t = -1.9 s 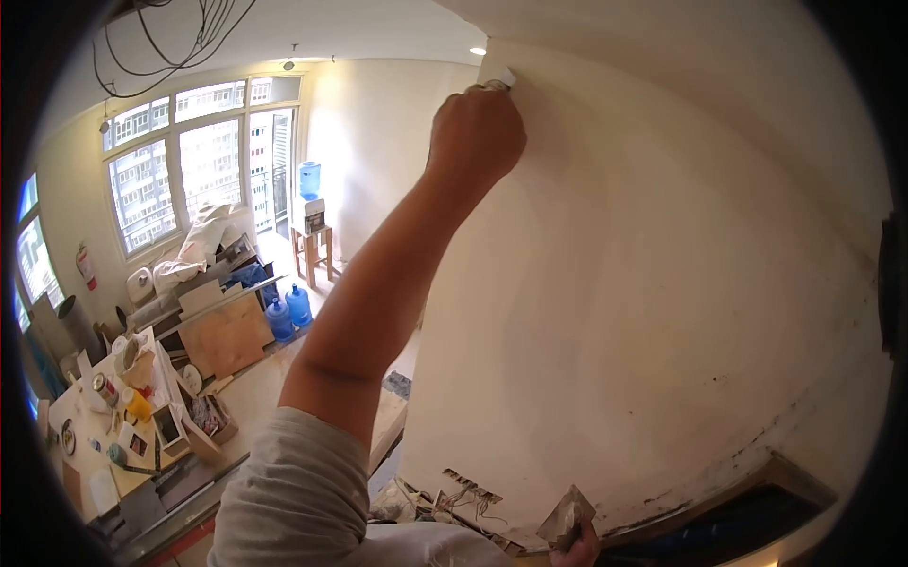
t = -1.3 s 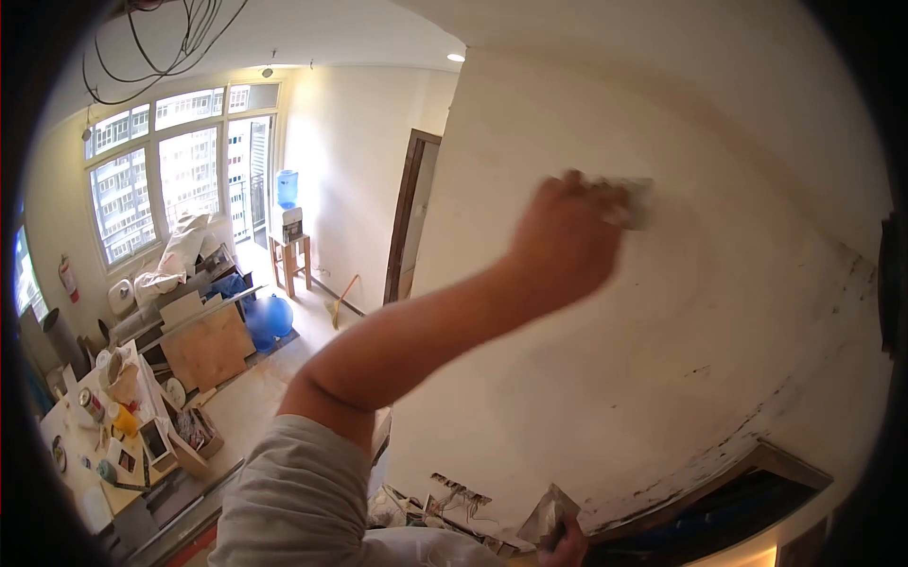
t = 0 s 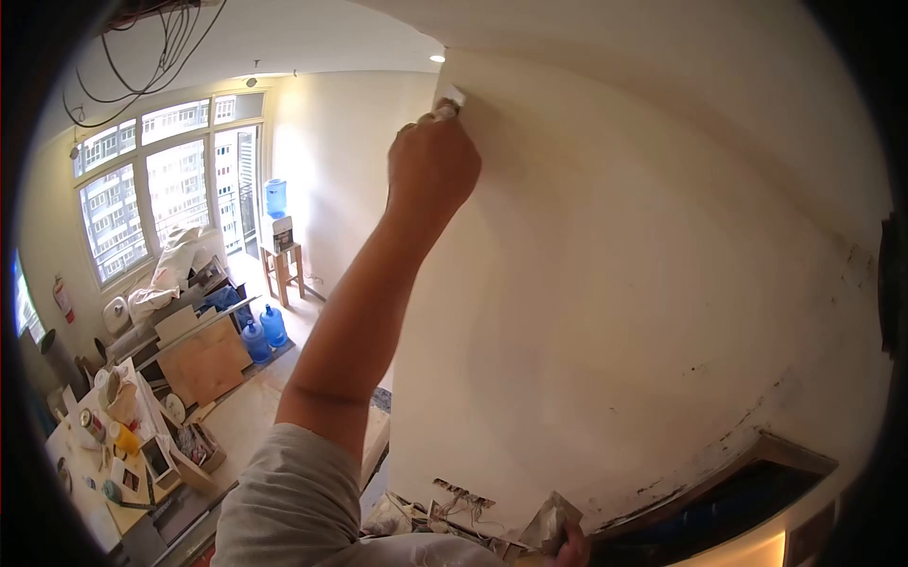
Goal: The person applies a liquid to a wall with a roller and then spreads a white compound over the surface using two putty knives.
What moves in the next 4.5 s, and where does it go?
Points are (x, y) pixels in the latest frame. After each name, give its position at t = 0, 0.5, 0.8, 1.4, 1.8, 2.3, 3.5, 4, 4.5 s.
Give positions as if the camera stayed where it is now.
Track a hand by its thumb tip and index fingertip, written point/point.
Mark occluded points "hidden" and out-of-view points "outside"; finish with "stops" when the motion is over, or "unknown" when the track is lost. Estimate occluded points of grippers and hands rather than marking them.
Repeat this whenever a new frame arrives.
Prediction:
flat metal putty knife: (450, 103) (696, 231) (524, 115) (486, 109) (673, 198) (570, 207) (594, 461) (609, 440) (642, 209)
metal putty knife with compound: (552, 523) (551, 530) (563, 537) (554, 534) (561, 542) (560, 544) (638, 492) (644, 468) (616, 524)
left hand: (450, 136)/(439, 110) (670, 260)/(678, 219) (497, 132)/(526, 106) (482, 138)/(477, 112) (672, 237)/(676, 196) (551, 224)/(584, 210) (554, 466)/(595, 470) (577, 449)/(605, 456) (632, 245)/(661, 218)
right hand: (567, 518)/(562, 516) (569, 527)/(560, 521) (579, 537)/(573, 532) (571, 533)/(563, 524) (577, 540)/(570, 532) (573, 540)/(566, 535) (659, 495)/(650, 475) (672, 472)/(663, 452) (637, 524)/(629, 510)

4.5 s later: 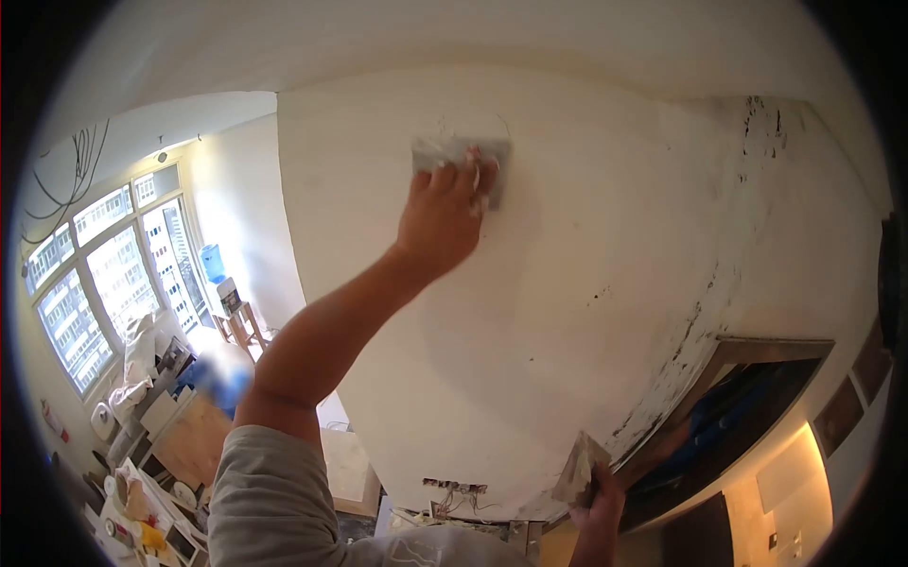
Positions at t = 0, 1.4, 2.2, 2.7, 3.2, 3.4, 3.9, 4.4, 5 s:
flat metal putty knife: (463, 164) (592, 152) (471, 130) (683, 203) (451, 436) (382, 410) (305, 370) (285, 363) (278, 365)
metal putty knife with compound: (582, 472) (608, 522) (606, 520) (606, 526) (506, 418) (439, 392) (454, 318) (449, 320) (443, 319)
left hand: (465, 199)/(485, 164) (595, 193)/(603, 160) (483, 157)/(464, 126) (683, 241)/(680, 219) (435, 462)/(448, 442) (372, 444)/(376, 414) (294, 379)/(299, 374) (278, 374)/(278, 361) (271, 375)/(270, 359)
right hand: (603, 467)/(591, 454) (617, 525)/(615, 524) (618, 518)/(616, 517) (620, 524)/(616, 523) (519, 424)/(506, 416) (449, 380)/(437, 375) (467, 298)/(463, 290) (461, 303)/(459, 290) (455, 302)/(451, 290)

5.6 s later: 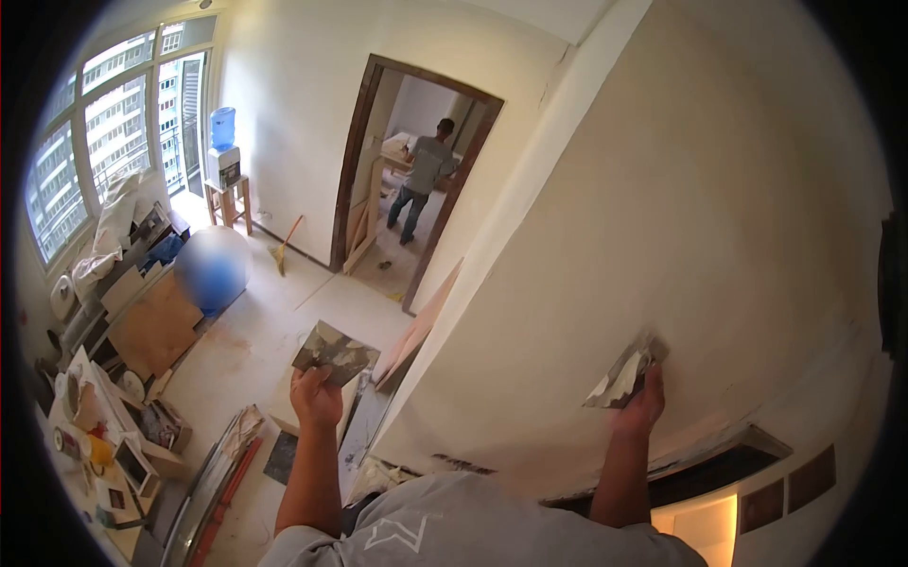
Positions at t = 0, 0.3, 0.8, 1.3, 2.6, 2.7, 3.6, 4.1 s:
flat metal putty knife: (336, 354) (335, 337) (482, 214) (440, 220) (332, 465) (346, 466) (305, 483) (377, 495)
metal putty knife with compound: (627, 374) (633, 371) (638, 375) (643, 380) (404, 398) (400, 405) (387, 452) (383, 432)
left hand: (323, 370)/(321, 339) (328, 352)/(323, 330) (470, 238)/(478, 215) (433, 240)/(435, 225) (327, 468)/(322, 456) (330, 466)/(335, 457) (303, 495)/(300, 475) (392, 514)/(384, 498)
right hand: (657, 367)/(645, 347) (660, 371)/(647, 345) (663, 374)/(649, 349) (669, 375)/(653, 360) (429, 409)/(425, 382) (422, 428)/(419, 398) (396, 435)/(383, 438) (411, 436)/(382, 444)

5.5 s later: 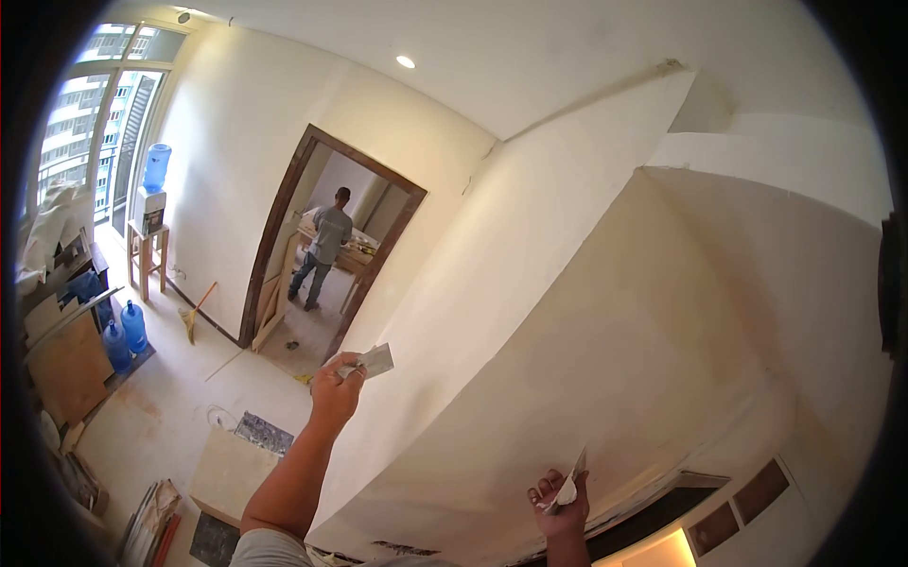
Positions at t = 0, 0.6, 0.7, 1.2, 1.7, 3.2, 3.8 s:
flat metal putty knife: (369, 363) (393, 400) (395, 402) (398, 409) (395, 409) (566, 183) (541, 174)
metal putty knife with compound: (569, 483) (560, 485) stops
left hand: (360, 368)/(362, 362) (385, 406)/(389, 398) (389, 409)/(393, 398) (394, 417)/(398, 402) (393, 417)/(395, 404) (567, 154)/(588, 140) (538, 151)/(546, 132)

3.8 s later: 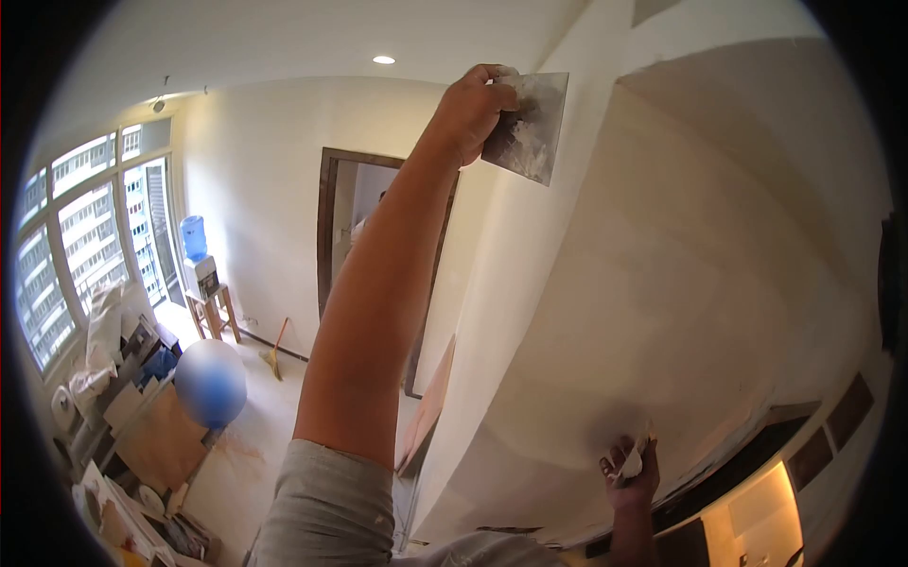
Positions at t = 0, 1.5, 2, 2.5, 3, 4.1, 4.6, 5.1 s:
flat metal putty knife: (526, 125) (384, 484) (418, 386) (529, 354) (512, 481) (581, 512) (590, 495) (620, 496)
metal putty knife with compound: (634, 454) (619, 489) (618, 487) (612, 493) (610, 495) (589, 493) (649, 482) (674, 476)
left hand: (511, 102)/(516, 79) (376, 484)/(373, 482) (409, 394)/(403, 380) (516, 392)/(551, 365) (497, 498)/(510, 482) (563, 534)/(585, 519) (582, 510)/(594, 492) (599, 510)/(621, 500)
right hand: (657, 441)/(641, 436) (643, 463)/(611, 476) (639, 464)/(616, 472) (631, 465)/(607, 483) (624, 473)/(607, 487) (608, 481)/(587, 483) (668, 474)/(651, 467) (692, 467)/(675, 457)

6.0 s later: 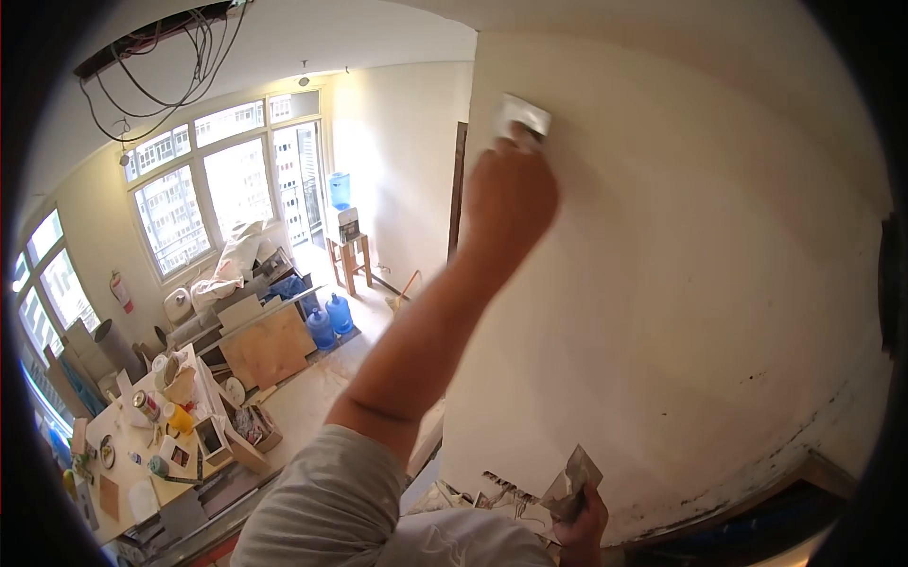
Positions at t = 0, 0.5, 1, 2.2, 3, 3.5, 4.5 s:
flat metal putty knife: (524, 125) (517, 120) (704, 236) (682, 184) (463, 103) (714, 199) (606, 143)
metal putty knife with compound: (572, 483) (574, 486) (575, 489) (596, 501) (596, 506) (592, 502) (596, 517)
left hand: (526, 168)/(509, 132) (520, 153)/(505, 124) (666, 275)/(683, 231) (678, 230)/(672, 179) (457, 143)/(455, 112) (703, 246)/(702, 193) (598, 183)/(587, 143)
right hand: (593, 486)/(581, 470) (582, 495)/(581, 477) (575, 503)/(586, 485) (614, 505)/(607, 489) (610, 506)/(602, 501) (611, 505)/(604, 490) (613, 521)/(607, 503)

